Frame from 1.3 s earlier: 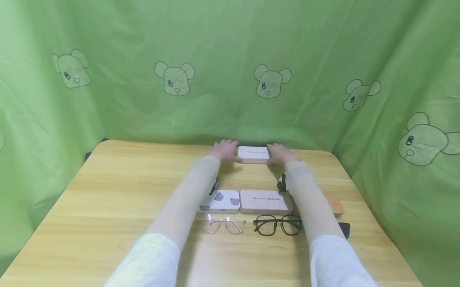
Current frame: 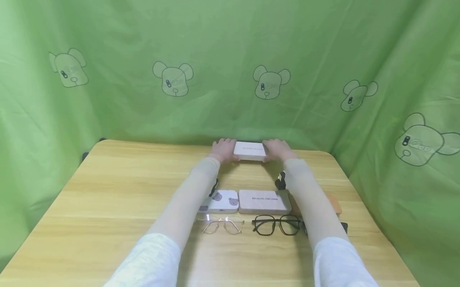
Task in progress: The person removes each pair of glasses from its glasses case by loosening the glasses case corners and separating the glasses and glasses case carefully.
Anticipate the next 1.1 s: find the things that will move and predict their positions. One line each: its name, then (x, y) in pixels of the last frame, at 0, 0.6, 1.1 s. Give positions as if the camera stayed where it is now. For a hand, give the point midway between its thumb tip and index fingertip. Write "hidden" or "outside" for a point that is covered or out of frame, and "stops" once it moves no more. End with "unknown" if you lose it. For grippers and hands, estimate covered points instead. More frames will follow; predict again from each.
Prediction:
white glasses case: (249, 151) (246, 146) (241, 142)
left hand: (249, 149) (245, 144) (239, 140)

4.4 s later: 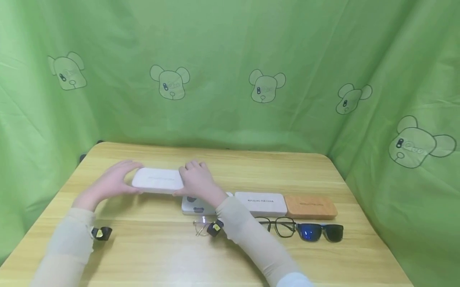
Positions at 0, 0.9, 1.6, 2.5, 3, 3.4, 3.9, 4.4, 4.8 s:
white glasses case: (159, 180) (151, 192) (153, 199) stops
left hand: (156, 177) (149, 191) (150, 198) stops
right hand: (190, 183) (182, 195) (183, 200) (179, 200) (175, 199) (175, 199) (174, 199) (175, 198) (175, 195)

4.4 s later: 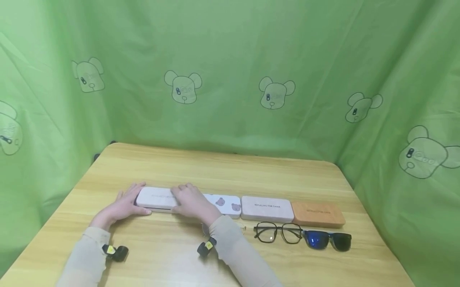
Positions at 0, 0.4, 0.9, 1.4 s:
right hand: (183, 199) (183, 196) (184, 192) (184, 187)

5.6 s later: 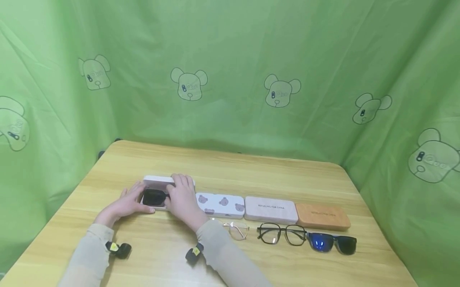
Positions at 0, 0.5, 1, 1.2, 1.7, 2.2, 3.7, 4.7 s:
black thick-framed sunglasses: (165, 199) (165, 197) (164, 196) (165, 196) (165, 204) (164, 212) (164, 223) (164, 223)
right hand: (181, 195) (179, 196) (179, 195) (179, 195) (181, 202) (179, 210) (179, 219) (179, 217)

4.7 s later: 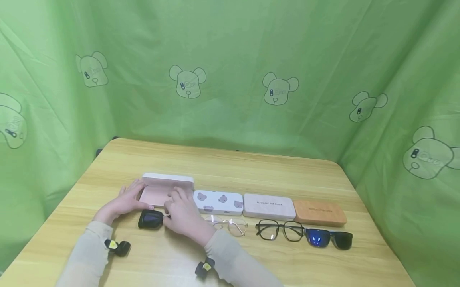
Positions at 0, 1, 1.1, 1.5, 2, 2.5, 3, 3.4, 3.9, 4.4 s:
right hand: (179, 215) (184, 191) (185, 188) (186, 178) (184, 169) (184, 168) (184, 170) (183, 173) (181, 178) (182, 183)

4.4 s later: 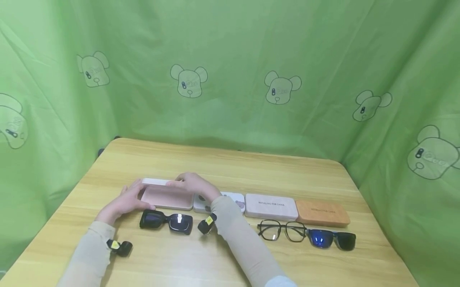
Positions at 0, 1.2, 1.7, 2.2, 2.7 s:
right hand: (183, 182) (182, 192) stops

